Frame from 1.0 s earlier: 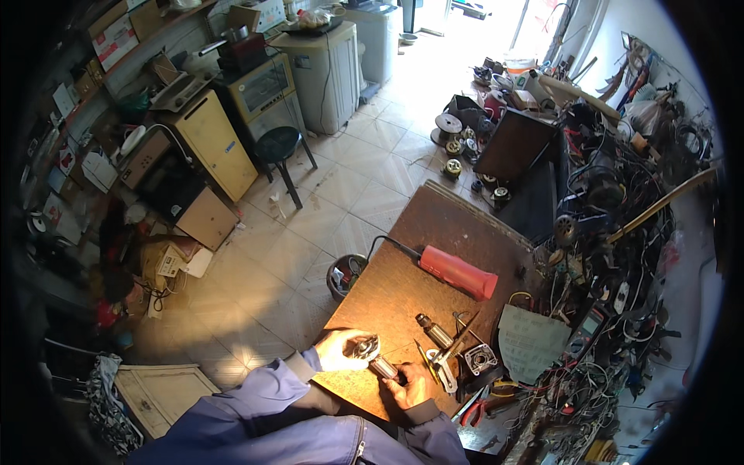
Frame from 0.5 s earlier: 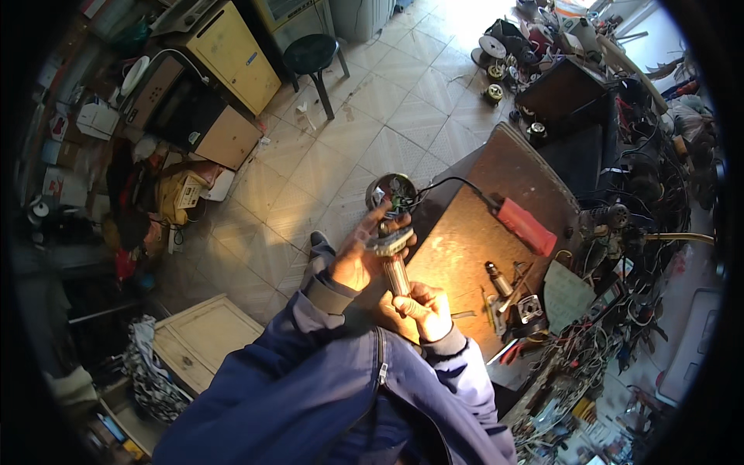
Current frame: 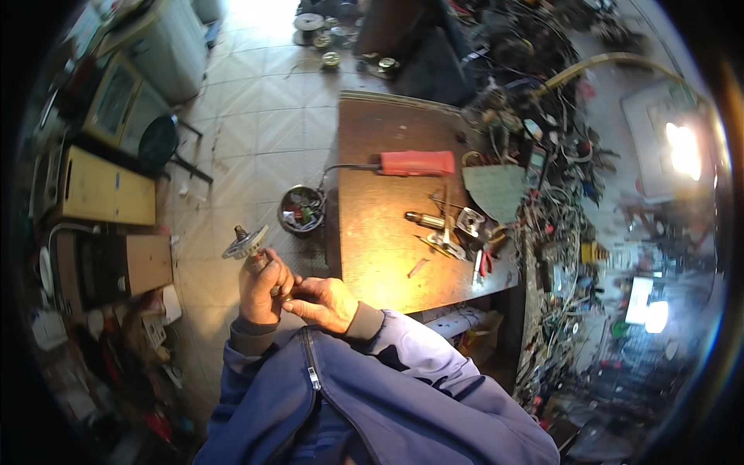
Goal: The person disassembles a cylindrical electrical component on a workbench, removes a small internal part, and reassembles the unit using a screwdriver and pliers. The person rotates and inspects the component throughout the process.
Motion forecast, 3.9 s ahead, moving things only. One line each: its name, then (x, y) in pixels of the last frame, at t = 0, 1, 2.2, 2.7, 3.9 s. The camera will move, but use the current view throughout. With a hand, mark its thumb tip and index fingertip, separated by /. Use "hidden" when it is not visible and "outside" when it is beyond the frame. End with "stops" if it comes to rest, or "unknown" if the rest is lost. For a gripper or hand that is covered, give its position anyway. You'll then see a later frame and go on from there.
motor armature with round metal end plate: (256, 260) (403, 246) (420, 232) (433, 229) (409, 243)
bare motor armature with small fan: (428, 221) (428, 221) (447, 213) (446, 231) (429, 226)
left hand: (277, 265)/(279, 264) (388, 241)/(405, 231) (423, 238)/(422, 227) (439, 237)/(433, 223) (406, 254)/(407, 233)
right hand: (291, 307)/(293, 298) (426, 285)/(422, 282) (449, 217)/(439, 212) (452, 228)/(444, 232) (431, 237)/(440, 231)

